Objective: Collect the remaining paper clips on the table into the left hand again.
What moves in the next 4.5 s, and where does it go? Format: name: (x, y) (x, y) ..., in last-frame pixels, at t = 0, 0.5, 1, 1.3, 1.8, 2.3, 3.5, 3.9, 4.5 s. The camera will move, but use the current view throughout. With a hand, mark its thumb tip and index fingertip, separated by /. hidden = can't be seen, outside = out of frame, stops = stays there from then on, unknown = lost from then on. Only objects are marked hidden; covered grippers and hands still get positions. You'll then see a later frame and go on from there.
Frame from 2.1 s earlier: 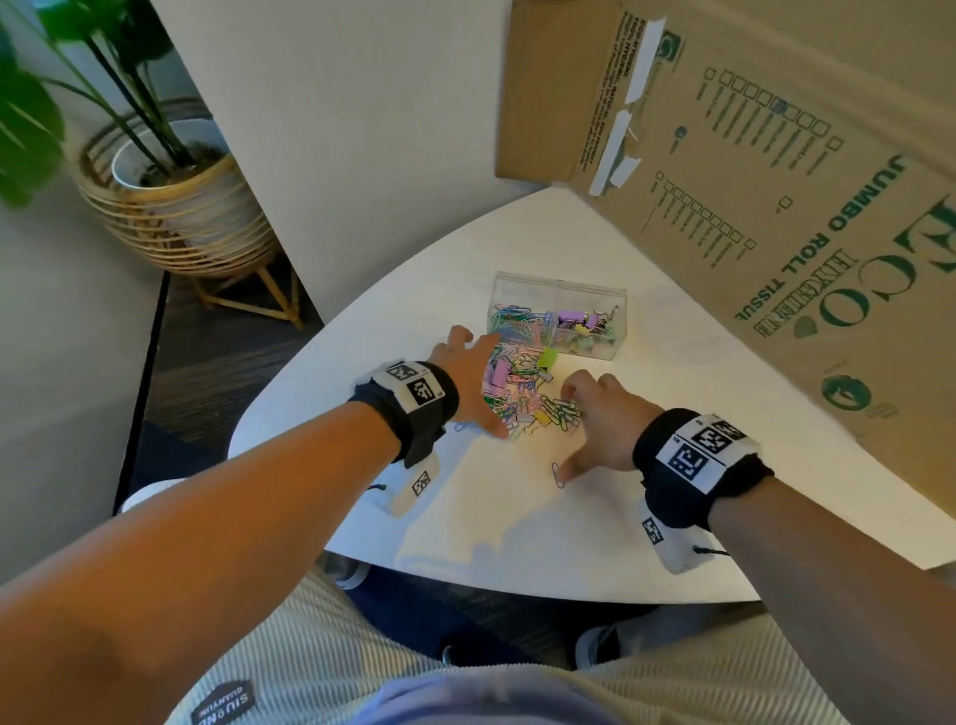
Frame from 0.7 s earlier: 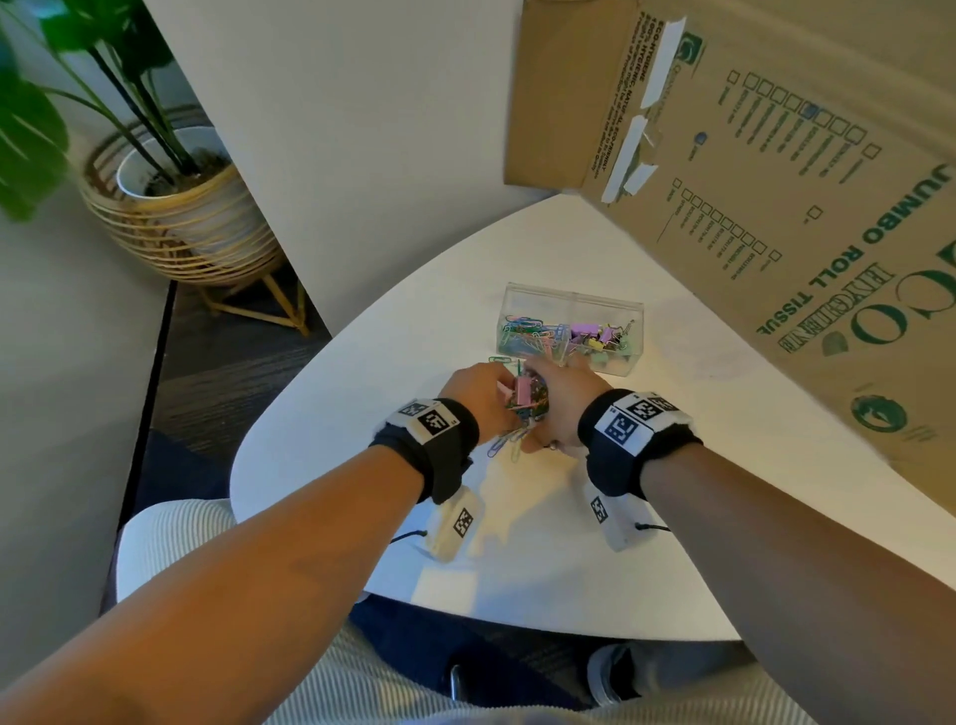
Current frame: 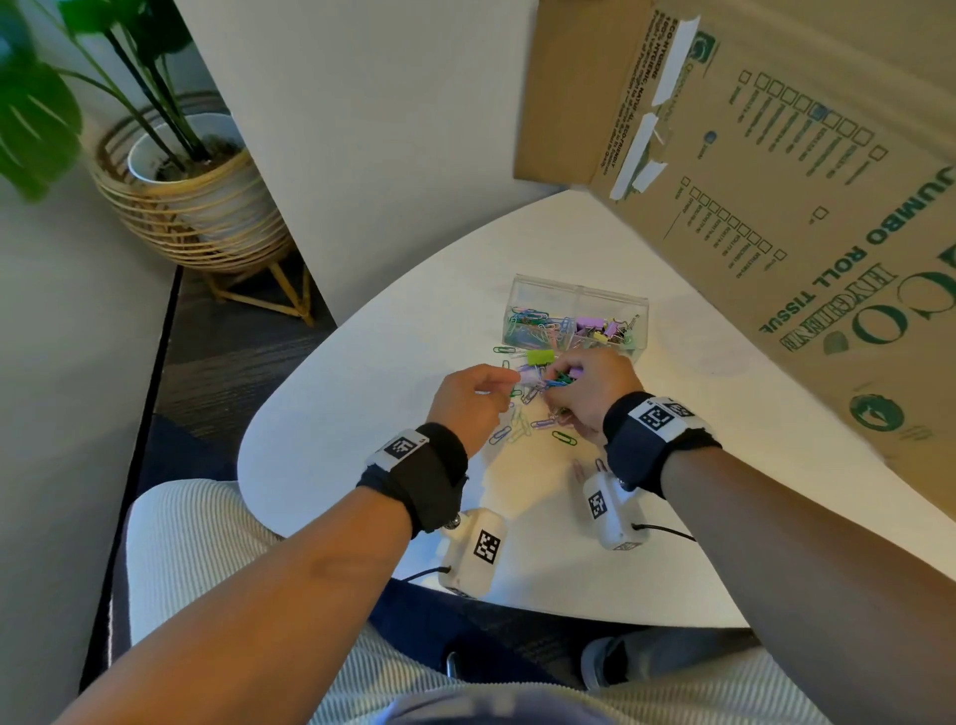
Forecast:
bunch of colorful paper clips: (553, 380) (543, 381) (526, 396) (518, 400) (519, 411) (523, 417) (510, 410) stops
large purple binder clip: (541, 373) (553, 365) (535, 376) (517, 378) (523, 388) (533, 379) hidden (590, 305) (590, 305)
left hand: (499, 398)/(519, 380) (520, 345)/(570, 353) (512, 367)/(544, 359) (510, 355)/(551, 356) (515, 365)/(550, 364) (525, 375)/(561, 363) (507, 376)/(539, 373) stops
right hand: (548, 397)/(544, 386) (533, 396)/(521, 384) (498, 386)/(485, 352) (562, 330)/(543, 323) (524, 399)/(507, 380) (531, 403)/(534, 375) (538, 350)/(529, 348) (524, 401)/(512, 393) (573, 334)/(562, 348)

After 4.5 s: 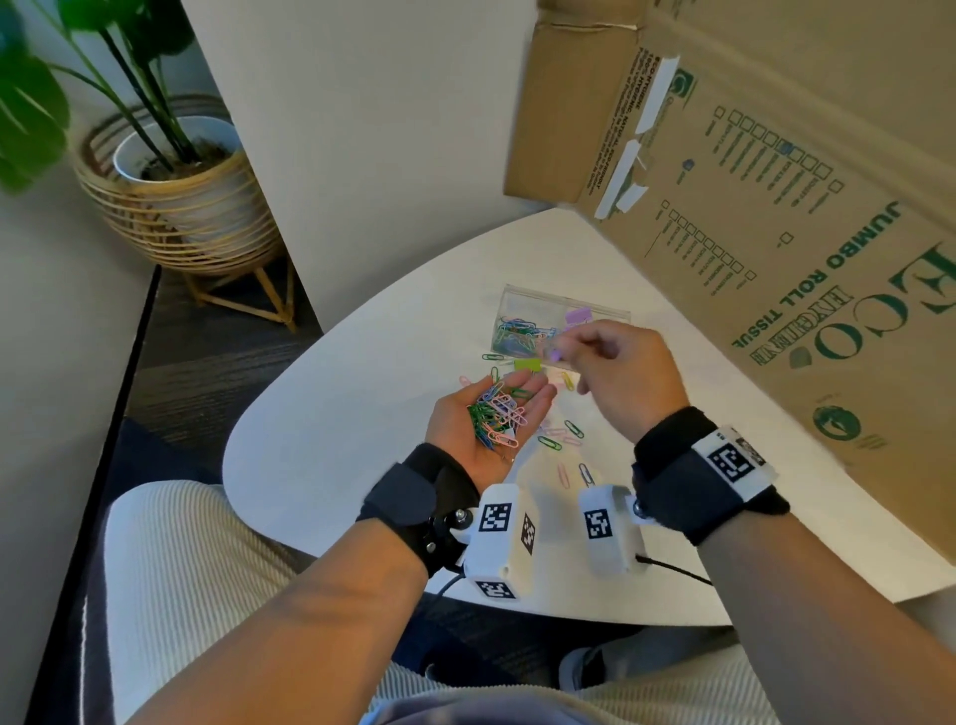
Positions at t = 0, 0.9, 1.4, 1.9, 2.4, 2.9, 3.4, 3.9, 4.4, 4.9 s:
bunch of colorful paper clips: (499, 416) (486, 401) (491, 394) (496, 395) (483, 409) (495, 413) (493, 410) (489, 405) (475, 403) (460, 408)
left hand: (493, 381)/(533, 381) (481, 367)/(514, 361) (488, 359)/(523, 349) (488, 364)/(524, 357) (477, 373)/(512, 369) (493, 374)/(528, 371) (486, 367)/(522, 361) (482, 367)/(520, 359) (472, 366)/(508, 361) (455, 372)/(489, 367)
right hand: (563, 340)/(553, 353) (498, 436)/(490, 406) (501, 400)/(495, 372) (565, 321)/(558, 318) (615, 318)/(612, 307) (533, 349)/(518, 339) (506, 426)/(485, 373) (510, 387)/(498, 371) (525, 328)/(528, 323) (525, 307)/(535, 305)

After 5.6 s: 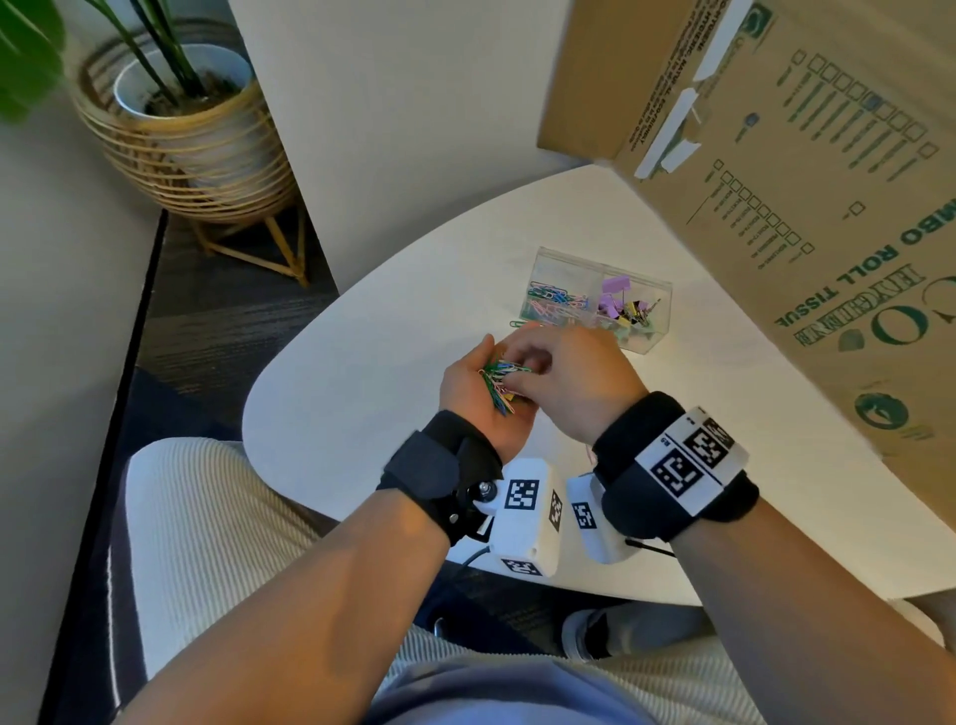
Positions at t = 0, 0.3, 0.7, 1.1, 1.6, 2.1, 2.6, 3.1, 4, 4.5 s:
left hand: (493, 339)/(537, 336) (491, 337)/(538, 329) (498, 340)/(546, 331) (492, 338)/(537, 331) (491, 343)/(535, 335) (500, 340)/(543, 339) (499, 349)/(561, 345) (501, 344)/(562, 344) (497, 337)/(541, 323) (504, 342)/(546, 337)
right hand: (505, 374)/(501, 366) (522, 355)/(518, 355) (520, 369)/(518, 363) (546, 327)/(545, 322) (575, 258)/(568, 264) (509, 374)/(505, 347) (521, 358)/(517, 356) (538, 339)/(532, 335) (511, 399)/(494, 376) (583, 272)/(585, 258)

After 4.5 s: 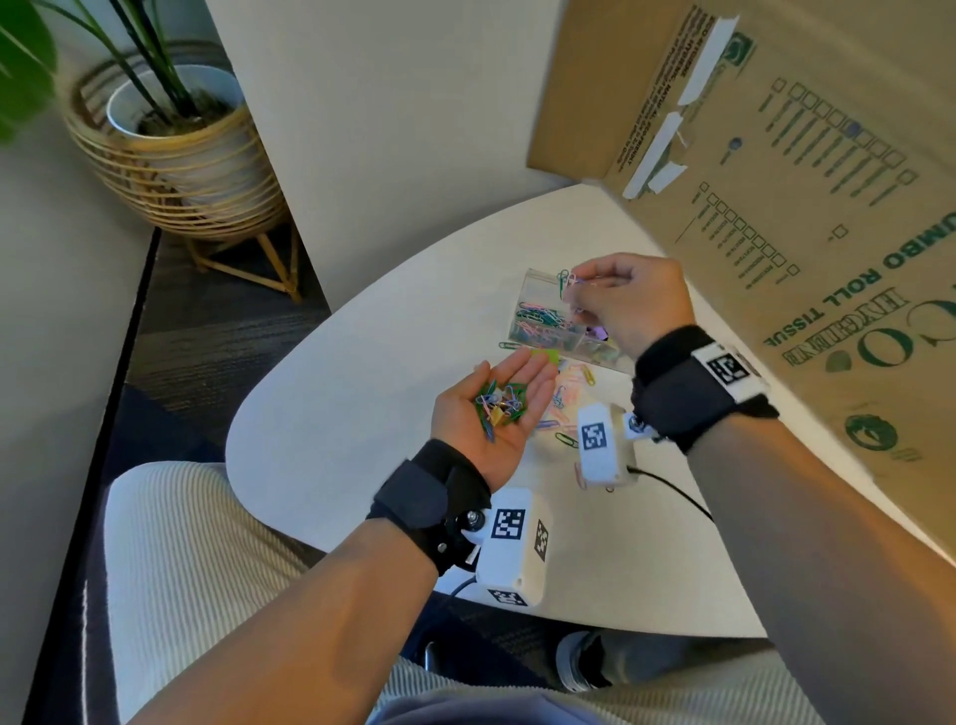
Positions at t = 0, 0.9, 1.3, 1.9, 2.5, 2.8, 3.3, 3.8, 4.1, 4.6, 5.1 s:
bunch of colorful paper clips: (500, 405) (500, 399) (514, 407) (523, 411) (519, 416) (519, 411) (510, 411) (523, 415) (511, 415) (523, 409) (518, 416)
left hand: (492, 365)/(534, 359) (489, 358)/(536, 348) (503, 366)/(547, 359) (512, 369)/(554, 366) (511, 376)/(563, 375) (506, 372)/(550, 369) (506, 366)/(551, 365) (510, 365)/(554, 363) (509, 365)/(546, 368) (508, 364)/(554, 359) (510, 369)/(562, 365)
right hand: (569, 295)/(571, 282) (518, 394)/(510, 384) (574, 358)/(573, 355) (564, 370)/(542, 373) (657, 296)/(642, 297) (546, 376)/(533, 376) (516, 415)/(530, 409) (518, 387)/(517, 386) (504, 407)/(510, 404) (540, 363)/(554, 362) (633, 286)/(633, 289)

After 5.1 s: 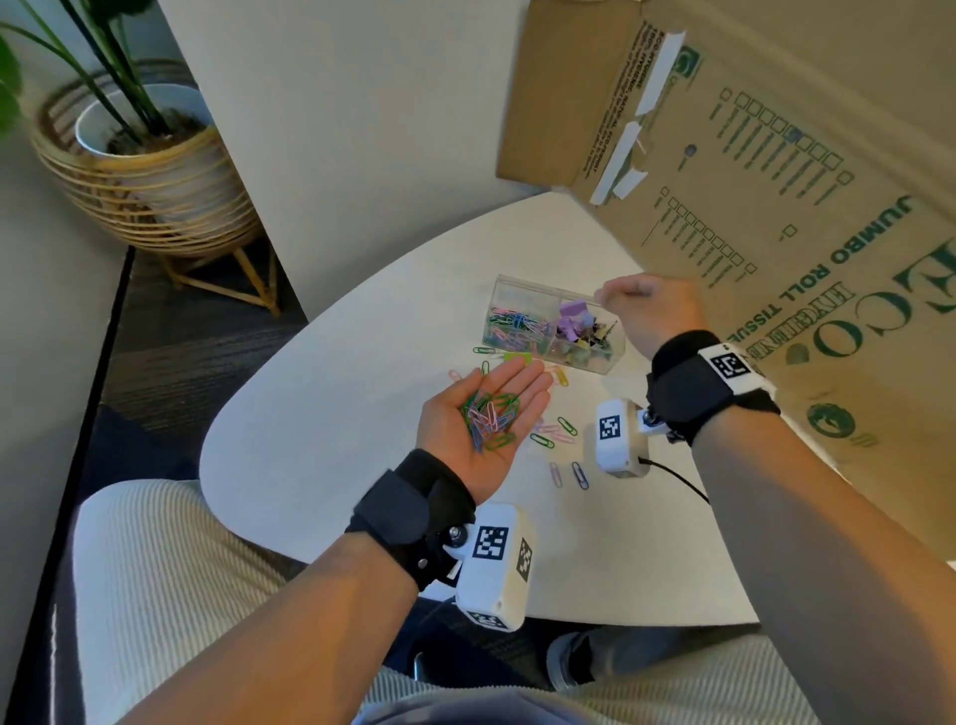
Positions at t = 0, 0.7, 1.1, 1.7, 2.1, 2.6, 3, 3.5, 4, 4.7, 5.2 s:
bunch of colorful paper clips: (490, 419) (493, 407) (484, 413) (468, 431) (456, 416) (473, 404) (465, 397) (454, 397) (461, 394) (470, 400) hidden
left hand: (481, 373)/(531, 367) (470, 360)/(522, 354) (470, 358)/(516, 352) (461, 378)/(503, 373) (450, 365)/(488, 356) (458, 368)/(499, 351) (450, 359)/(496, 347) (445, 357)/(485, 349) (443, 357)/(487, 340) (453, 362)/(493, 353) (448, 363)/(494, 356)
right hand: (598, 288)/(597, 291) (477, 399)/(481, 373) (481, 402)/(461, 390) (535, 283)/(529, 273) (487, 327)/(489, 331) (477, 420)/(469, 416) (474, 407)/(463, 389) (514, 304)/(510, 291) (460, 401)/(462, 409) (463, 407)/(446, 410) (482, 397)/(471, 389)

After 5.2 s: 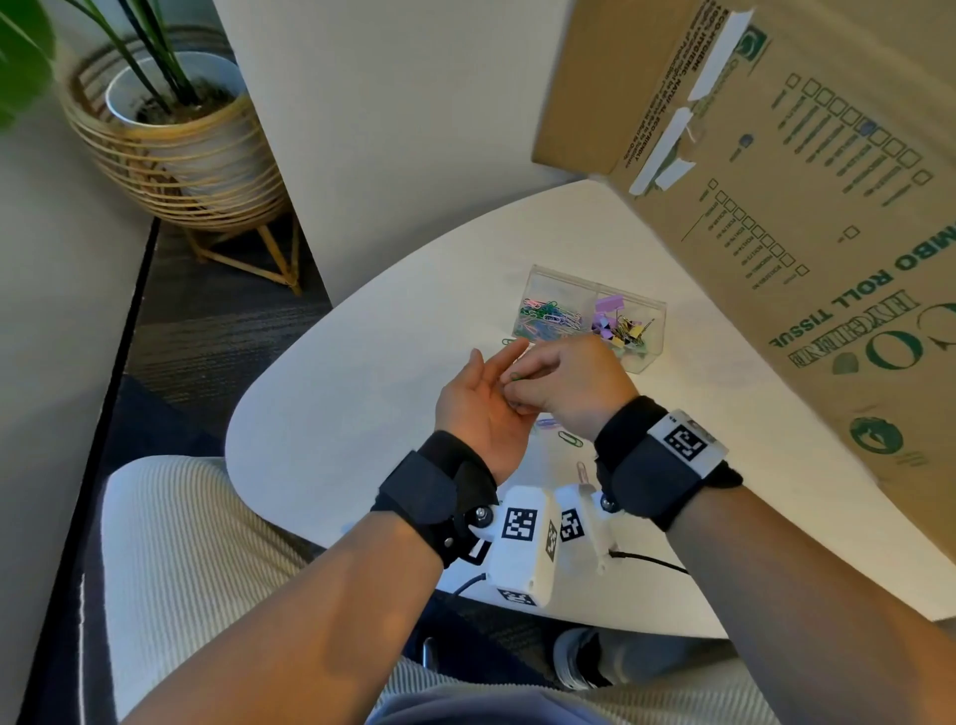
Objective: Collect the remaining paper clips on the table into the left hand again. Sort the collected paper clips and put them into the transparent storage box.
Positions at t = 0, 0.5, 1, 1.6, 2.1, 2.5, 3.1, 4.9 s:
loose colorful paper clips: (562, 433) (562, 433) (562, 433) (562, 433) (580, 408) (561, 410) (567, 421) (564, 410)
lime green binder clip: (551, 354) (551, 354) (551, 354) (551, 354) (551, 354) (536, 378) (535, 386) (539, 392)
left hand: (479, 354)/(527, 350) (482, 345)/(502, 334) (518, 527)/(505, 509) (519, 408)/(502, 397) (512, 392)/(540, 342) (495, 384)/(502, 333) (512, 438)/(525, 370) (540, 365)/(581, 352)
right hand: (514, 392)/(504, 383) (556, 264)/(547, 256) (580, 396)/(573, 413) (556, 408)/(566, 426) (573, 397)/(567, 354) (542, 395)/(542, 364) (544, 470)/(566, 389) (537, 413)/(519, 358)

